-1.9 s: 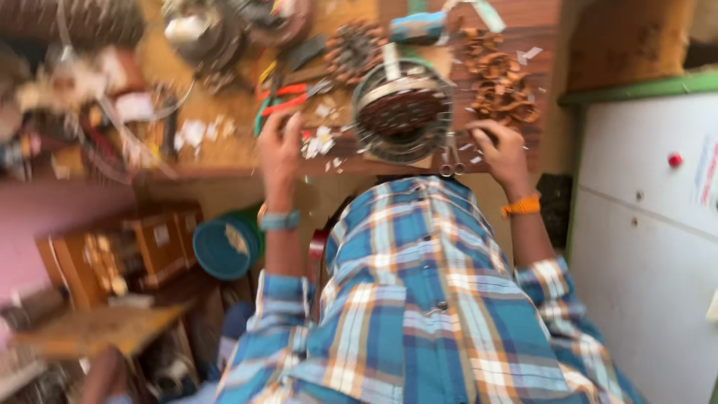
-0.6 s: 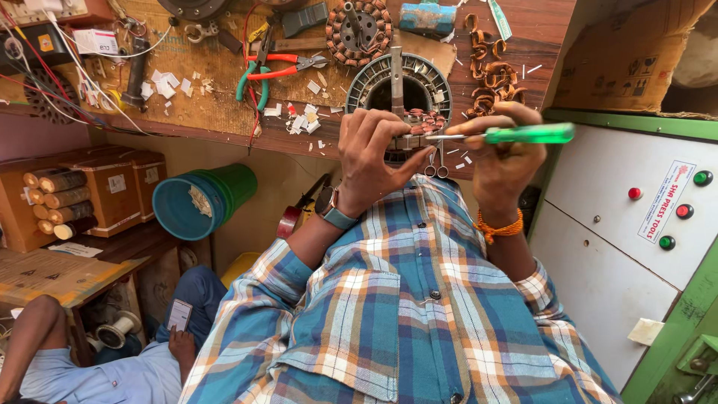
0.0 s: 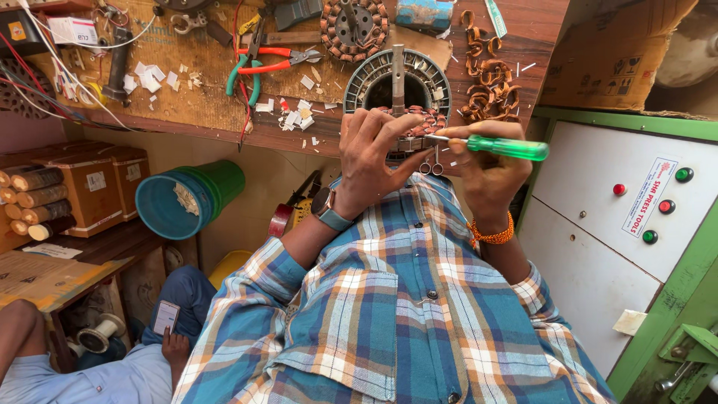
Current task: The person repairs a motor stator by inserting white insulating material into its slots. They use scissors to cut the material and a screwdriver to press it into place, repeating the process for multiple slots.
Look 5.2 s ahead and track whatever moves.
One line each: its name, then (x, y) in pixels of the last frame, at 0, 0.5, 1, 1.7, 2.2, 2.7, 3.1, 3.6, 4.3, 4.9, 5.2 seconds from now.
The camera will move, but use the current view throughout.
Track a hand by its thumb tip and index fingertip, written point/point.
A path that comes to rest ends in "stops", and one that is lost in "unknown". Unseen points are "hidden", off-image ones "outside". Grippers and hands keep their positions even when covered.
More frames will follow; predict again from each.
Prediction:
copper-wound motor stator with shaft: (412, 130) (413, 124) (411, 104) (412, 93) (415, 93) (410, 91) (415, 89) (410, 90) (414, 89) stops
green-handled screwdriver: (491, 145) (486, 117) (498, 84) (480, 76) (499, 101) (514, 85) (512, 86) (500, 58) (502, 57) (487, 105) (474, 85)
left hand: (429, 152)/(418, 119) (432, 143)/(428, 110) (421, 120)/(423, 80) (423, 101)/(423, 67) (426, 97)/(424, 63) (403, 96)/(400, 65) (415, 106)/(418, 53) (402, 105)/(399, 68) (407, 106)/(404, 67) (414, 99)/(418, 63) (414, 97)/(422, 60)
right hand: (453, 140)/(475, 125) (449, 115)/(466, 97) (454, 83)/(470, 61) (445, 79)/(457, 65) (450, 87)/(463, 79) (473, 87)/(480, 71) (469, 85)/(483, 67) (450, 69)/(459, 52) (449, 68)/(458, 51) (443, 93)/(447, 93) (432, 85)/(435, 74)

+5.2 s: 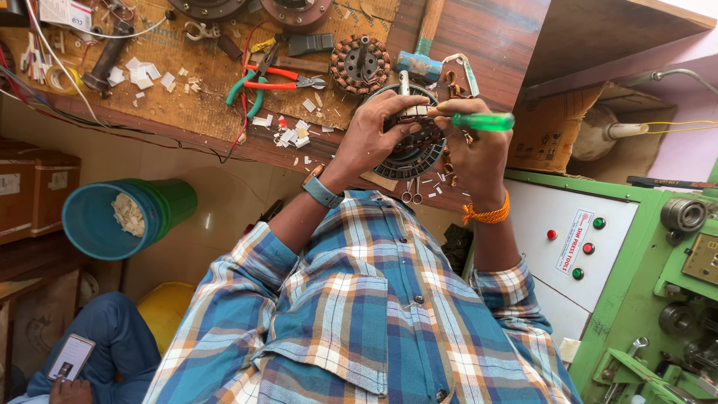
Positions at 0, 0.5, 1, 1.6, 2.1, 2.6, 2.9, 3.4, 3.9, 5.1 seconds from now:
green-handled screwdriver: (471, 121) (493, 111) (429, 116) (520, 139) hidden hidden hidden hidden hidden hidden
left hand: (415, 127)/(425, 98) (413, 134)/(413, 91) (413, 130)/(412, 98) (393, 133)/(409, 120) (399, 135)/(402, 94) (396, 126)/(393, 101) (385, 131)/(395, 119) (385, 133)/(401, 125) (321, 117)/(327, 103) (357, 130)/(357, 99)
right hand: (435, 117)/(441, 108) (449, 108)/(457, 99) (412, 116)/(409, 107) (491, 127)/(496, 122) (409, 158)/(413, 149) (418, 147)/(432, 121) (408, 141)/(419, 117) (424, 139)/(419, 127) (459, 163)/(460, 146) (394, 175)/(388, 162)

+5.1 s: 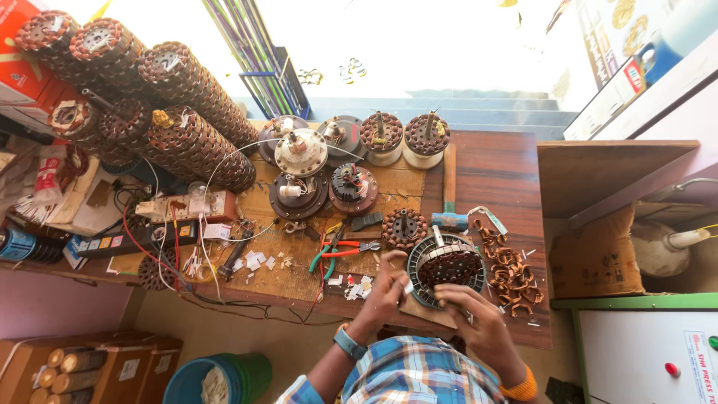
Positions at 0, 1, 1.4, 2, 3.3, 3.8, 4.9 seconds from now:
metal scissors: (474, 324) (474, 324) (474, 324) (476, 322) (500, 302) (467, 303) (463, 284)
white insulating paper piece: (407, 287) (460, 302) (458, 308) (450, 293) (468, 260) (460, 260) (454, 248)
left hand: (410, 276)/(406, 251) (457, 309)/(461, 294) (461, 311)/(453, 305) (457, 297)/(450, 292) (466, 252)/(469, 249) (459, 250)/(458, 254) (453, 238)/(451, 242)
right hand: (449, 309)/(441, 297) (466, 303)/(467, 303) (526, 312)/(511, 310) (474, 312)/(485, 302) (478, 327)/(477, 299) (458, 357)/(442, 320) (460, 335)/(452, 323)

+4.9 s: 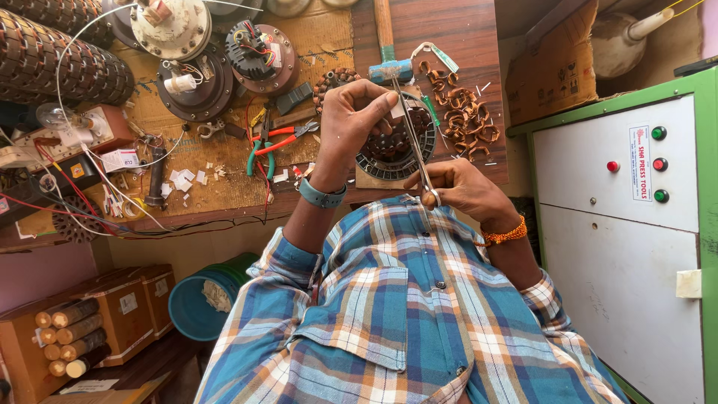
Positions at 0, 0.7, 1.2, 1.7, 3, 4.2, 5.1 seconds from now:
metal scissors: (414, 146) (501, 118) (489, 106) (464, 117) (436, 155) (409, 164) (446, 140)
white insulating paper piece: (396, 108) (417, 145) (425, 144) (422, 154) (391, 106) (392, 121) (390, 107)
left hand: (393, 95)/(393, 100) (419, 152)/(415, 106) (430, 150)/(428, 137) (417, 156)/(426, 150) (391, 112)/(392, 97) (385, 115)/(389, 112) (374, 107)/(382, 103)
right hand: (417, 201)/(409, 190) (430, 144)/(430, 130) (439, 150)/(441, 135) (425, 156)/(427, 139) (428, 202)/(417, 171) (412, 225)/(398, 199) (425, 198)/(417, 174)

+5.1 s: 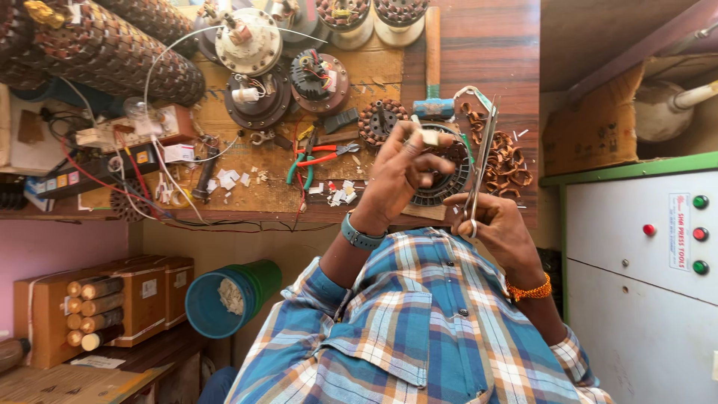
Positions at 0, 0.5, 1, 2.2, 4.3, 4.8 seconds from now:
metal scissors: (480, 174) (446, 195) (441, 194) (483, 195) (458, 209) (458, 209)
white insulating paper piece: (431, 138) (434, 150) (428, 149) (392, 138) (418, 203) (423, 207)
left hand: (416, 136)/(424, 134) (425, 148)/(429, 144) (421, 147)/(425, 144) (385, 143)/(386, 128) (412, 200)/(413, 198) (414, 206)/(415, 204)
right hand: (452, 228)/(446, 204) (434, 257)/(425, 219) (439, 257)/(433, 233) (470, 214)/(467, 200) unknown

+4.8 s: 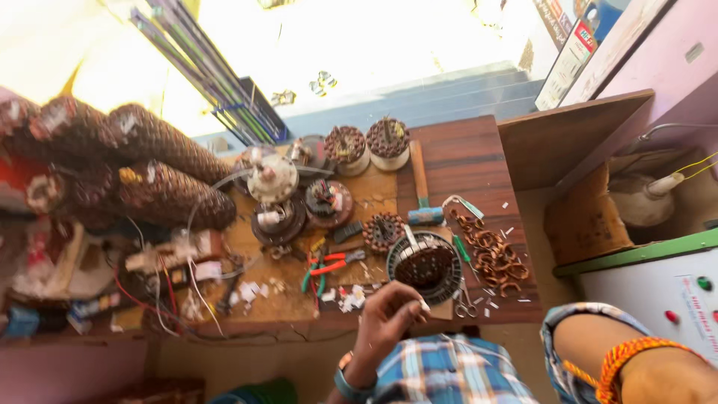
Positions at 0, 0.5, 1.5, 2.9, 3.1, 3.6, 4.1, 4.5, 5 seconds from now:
white insulating paper piece: (424, 305) (429, 288) (441, 311) (443, 294) (436, 289) (439, 285) (439, 275) (438, 279) (443, 290)
left hand: (415, 305)/(417, 304) (423, 287)/(426, 284) (438, 305)/(440, 301) (440, 293)/(440, 293) (435, 287)/(432, 292) (433, 287)/(429, 282) (439, 282)/(437, 277) (431, 283)/(430, 277) (439, 289)/(439, 289)

